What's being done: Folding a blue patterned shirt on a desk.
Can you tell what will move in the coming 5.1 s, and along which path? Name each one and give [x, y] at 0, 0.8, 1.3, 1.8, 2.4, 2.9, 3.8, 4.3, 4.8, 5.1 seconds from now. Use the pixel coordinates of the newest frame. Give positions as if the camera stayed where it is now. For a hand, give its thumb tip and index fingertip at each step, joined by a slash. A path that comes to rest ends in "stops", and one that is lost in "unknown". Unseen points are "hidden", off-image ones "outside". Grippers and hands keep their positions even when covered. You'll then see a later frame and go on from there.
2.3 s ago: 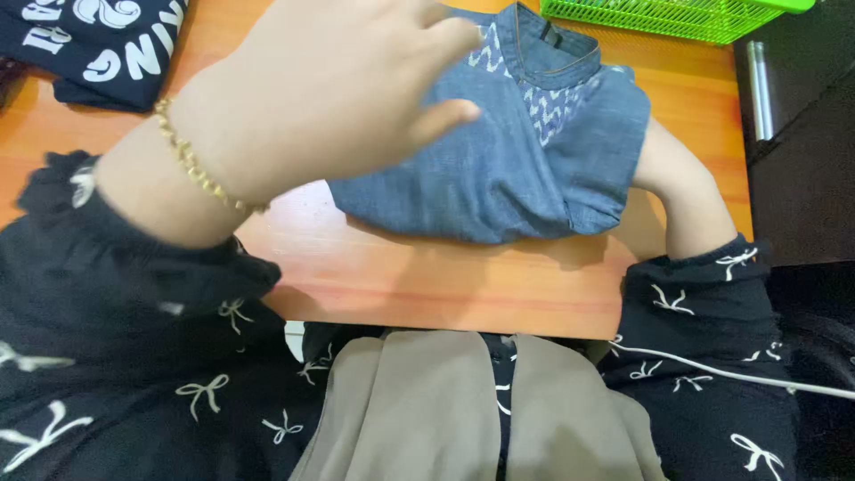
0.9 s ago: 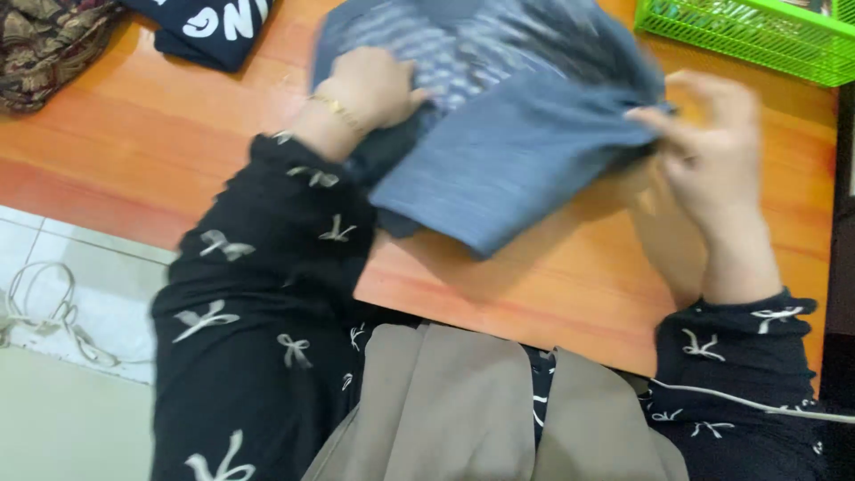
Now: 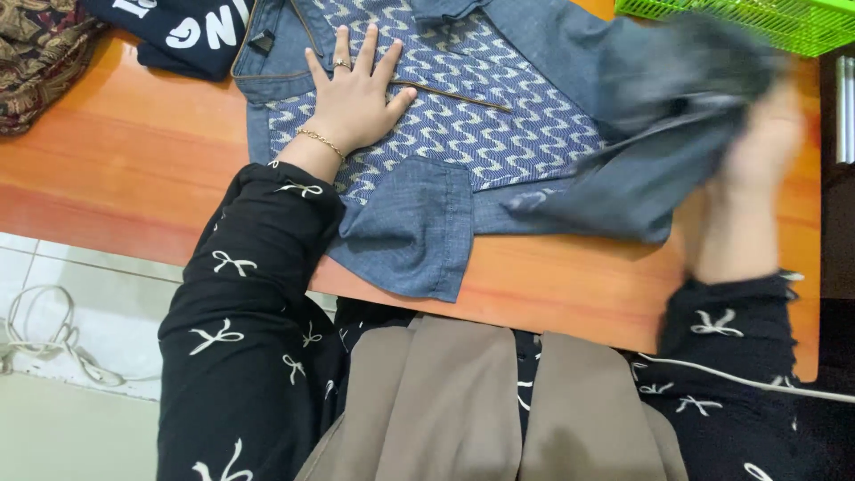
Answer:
blue patterned shirt: [494, 127] [515, 135] [514, 135] [515, 138] [523, 137] [558, 150] stops
left hand: [410, 93]/[397, 44] [415, 96]/[406, 46] [412, 95]/[404, 48] [373, 61]/[372, 38] [383, 78]/[379, 48] [418, 114]/[407, 96] [426, 98]/[419, 99] [430, 97]/[424, 97] stops
right hand: [781, 73]/[743, 56] [592, 168]/[602, 117] [591, 166]/[600, 117] [660, 147]/[661, 134] [652, 134]/[689, 92] [672, 185]/[704, 113] stops

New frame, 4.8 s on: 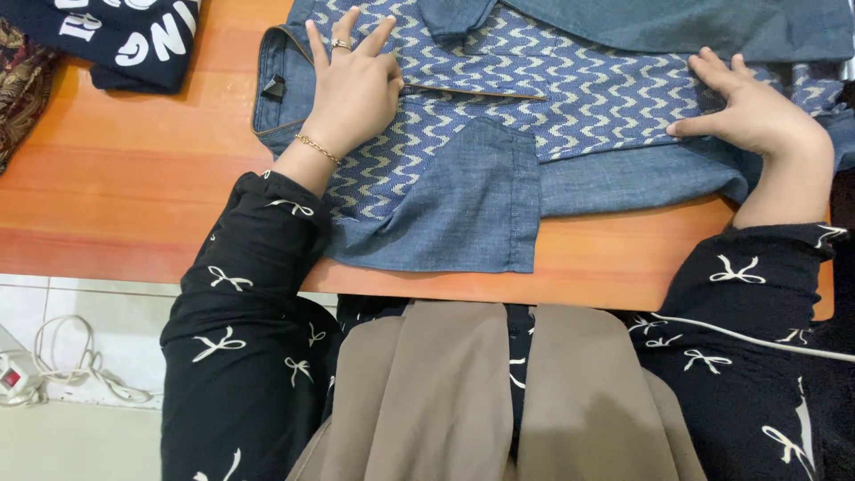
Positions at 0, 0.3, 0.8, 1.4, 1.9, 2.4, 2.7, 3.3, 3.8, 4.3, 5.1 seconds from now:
left hand: [396, 83]/[394, 82] [396, 82]/[392, 84] [400, 77]/[394, 81] [401, 72]/[393, 69] [385, 95]/[386, 90] [374, 67]/[377, 65] [358, 63]/[350, 38] [344, 57]/[324, 32] [357, 75]/[355, 57] [359, 98]/[356, 54] [351, 88]/[355, 39]

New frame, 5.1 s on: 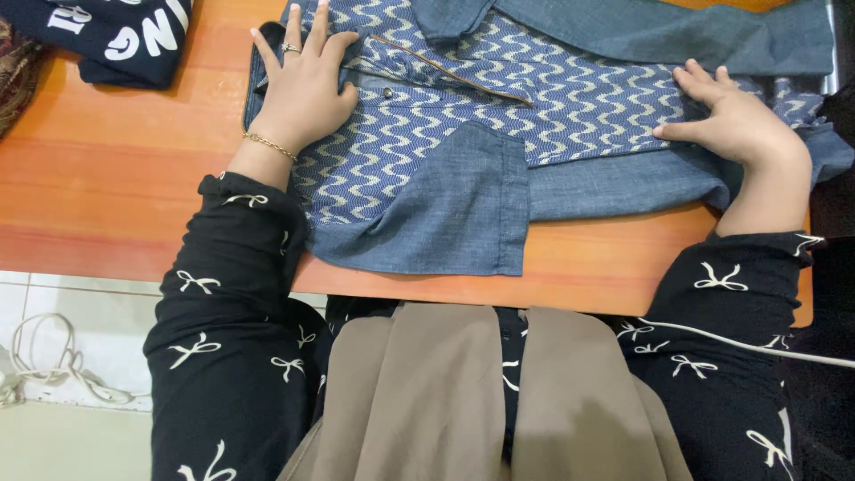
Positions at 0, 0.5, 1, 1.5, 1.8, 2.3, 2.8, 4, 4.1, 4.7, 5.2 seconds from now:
left hand: [347, 86]/[352, 37] [350, 82]/[345, 47] [353, 80]/[347, 55] [358, 76]/[347, 43] [369, 81]/[375, 44] [371, 85]/[369, 87] [377, 87]/[376, 87] [380, 101]/[368, 96] [378, 100]/[370, 96] [374, 91]/[364, 96] [368, 82]/[362, 82]

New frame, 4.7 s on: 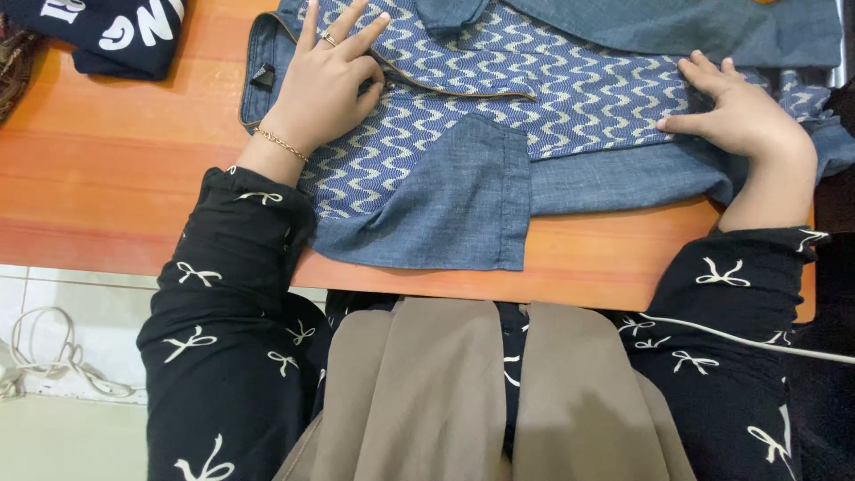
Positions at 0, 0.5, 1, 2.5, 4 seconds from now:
blue patterned shirt: [534, 116] [534, 118] [526, 121] [524, 128] [525, 131]
left hand: [374, 84]/[364, 89] [369, 75]/[362, 75] [367, 80]/[362, 77] [383, 96]/[376, 75] [374, 94]/[370, 88]
right hand: [663, 134]/[686, 61] [663, 137]/[684, 65] [648, 105]/[668, 49] [401, 94]/[398, 81] [396, 99]/[396, 87]

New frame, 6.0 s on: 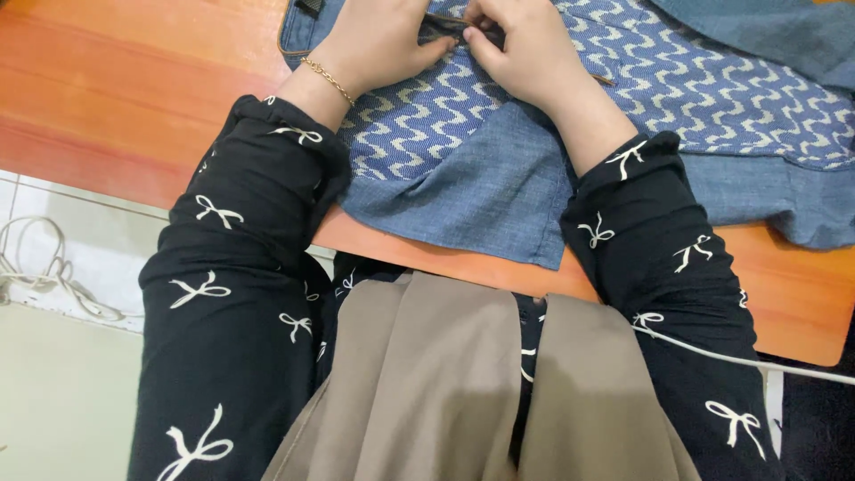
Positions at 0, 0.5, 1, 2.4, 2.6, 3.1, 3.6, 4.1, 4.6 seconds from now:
right hand: [471, 33]/[473, 23] [484, 14]/[482, 7] [483, 18]/[477, 5] [465, 41]/[466, 24] [462, 43]/[466, 27] [461, 50]/[466, 31] [465, 53]/[469, 31] [468, 55]/[471, 35] [461, 61]/[468, 35]

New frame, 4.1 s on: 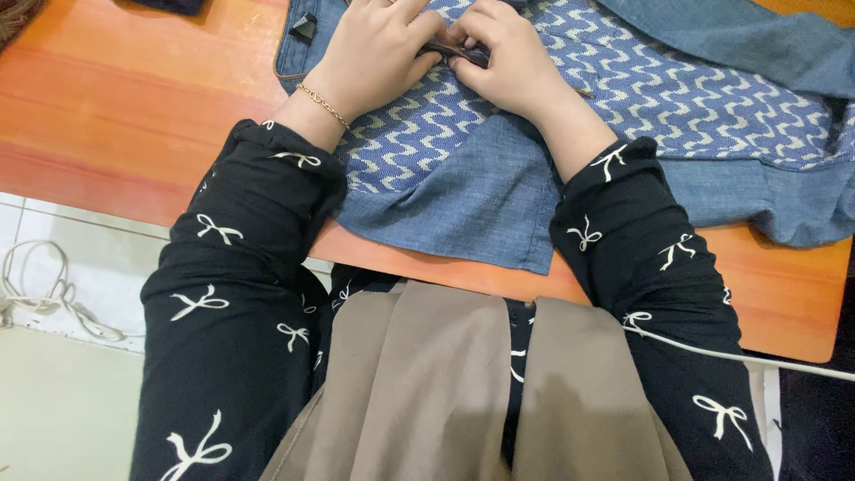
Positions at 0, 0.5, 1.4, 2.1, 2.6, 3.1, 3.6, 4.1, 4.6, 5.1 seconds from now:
left hand: [432, 56]/[426, 37] [434, 57]/[423, 39] [427, 58]/[422, 53] [426, 66]/[424, 60] [432, 66]/[427, 59] [428, 65]/[425, 62] [429, 67]/[421, 66] [427, 67]/[422, 60] [425, 78]/[422, 75] [432, 72]/[426, 59]
right hand: [453, 61]/[455, 42] [446, 67]/[452, 42] [449, 62]/[449, 49] [443, 72]/[450, 61] [442, 69]/[452, 56] [443, 70]/[452, 61] [450, 78]/[455, 70] [459, 74]/[455, 63] [457, 75]/[453, 67] [457, 74]/[456, 60]

